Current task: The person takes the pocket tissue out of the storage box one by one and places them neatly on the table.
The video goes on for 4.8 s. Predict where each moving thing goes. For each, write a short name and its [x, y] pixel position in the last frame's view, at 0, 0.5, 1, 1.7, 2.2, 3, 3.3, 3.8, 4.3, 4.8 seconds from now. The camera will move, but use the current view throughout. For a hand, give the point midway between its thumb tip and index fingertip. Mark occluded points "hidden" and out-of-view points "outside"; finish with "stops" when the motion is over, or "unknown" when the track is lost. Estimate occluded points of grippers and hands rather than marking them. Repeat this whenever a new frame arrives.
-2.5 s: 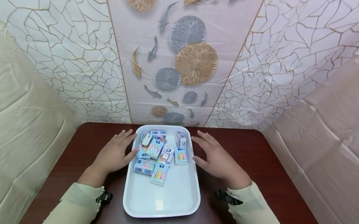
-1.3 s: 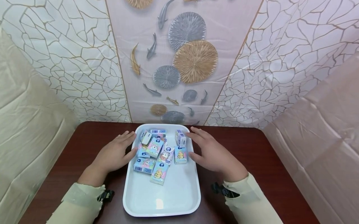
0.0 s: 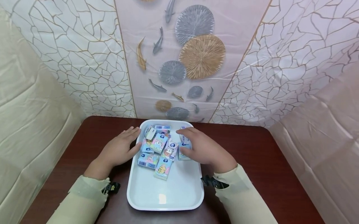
right hand: [182, 140] [178, 141] [175, 142] [173, 145] [173, 148] stops

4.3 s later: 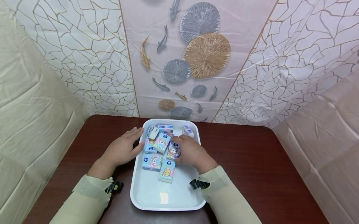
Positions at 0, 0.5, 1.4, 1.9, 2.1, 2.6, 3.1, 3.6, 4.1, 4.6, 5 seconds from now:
purple pocket tissue pack: [174, 150] [174, 150] [175, 150] [175, 149] [176, 149] [176, 148] [178, 147] [182, 146] [186, 146] [191, 146] [197, 147]
right hand: [176, 149] [176, 149] [177, 148] [178, 147] [178, 146] [178, 145] [180, 145] [184, 144] [188, 144] [193, 144] [200, 144]

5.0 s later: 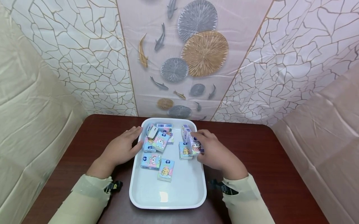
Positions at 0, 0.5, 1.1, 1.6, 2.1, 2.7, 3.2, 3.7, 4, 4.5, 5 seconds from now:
purple pocket tissue pack: [196, 146] [203, 146] [207, 145] [207, 146] stops
right hand: [198, 143] [205, 143] [209, 142] [208, 143] stops

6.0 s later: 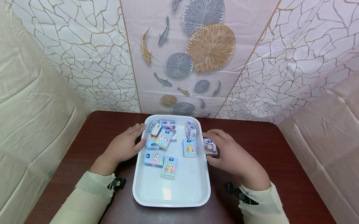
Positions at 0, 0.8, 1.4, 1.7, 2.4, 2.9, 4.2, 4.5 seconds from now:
right hand: [207, 145] [194, 148] [183, 152] [180, 154] [175, 158] [173, 159] [173, 165] [173, 165]

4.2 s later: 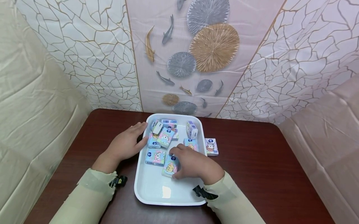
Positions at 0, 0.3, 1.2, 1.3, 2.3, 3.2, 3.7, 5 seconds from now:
blue pocket tissue pack with yellow cartoon: [171, 166] [171, 166] [174, 163] [175, 162] [179, 158] [191, 150] [199, 147] [216, 141]
right hand: [174, 164] [175, 164] [178, 161] [179, 160] [183, 154] [195, 148] [202, 144] [220, 139]

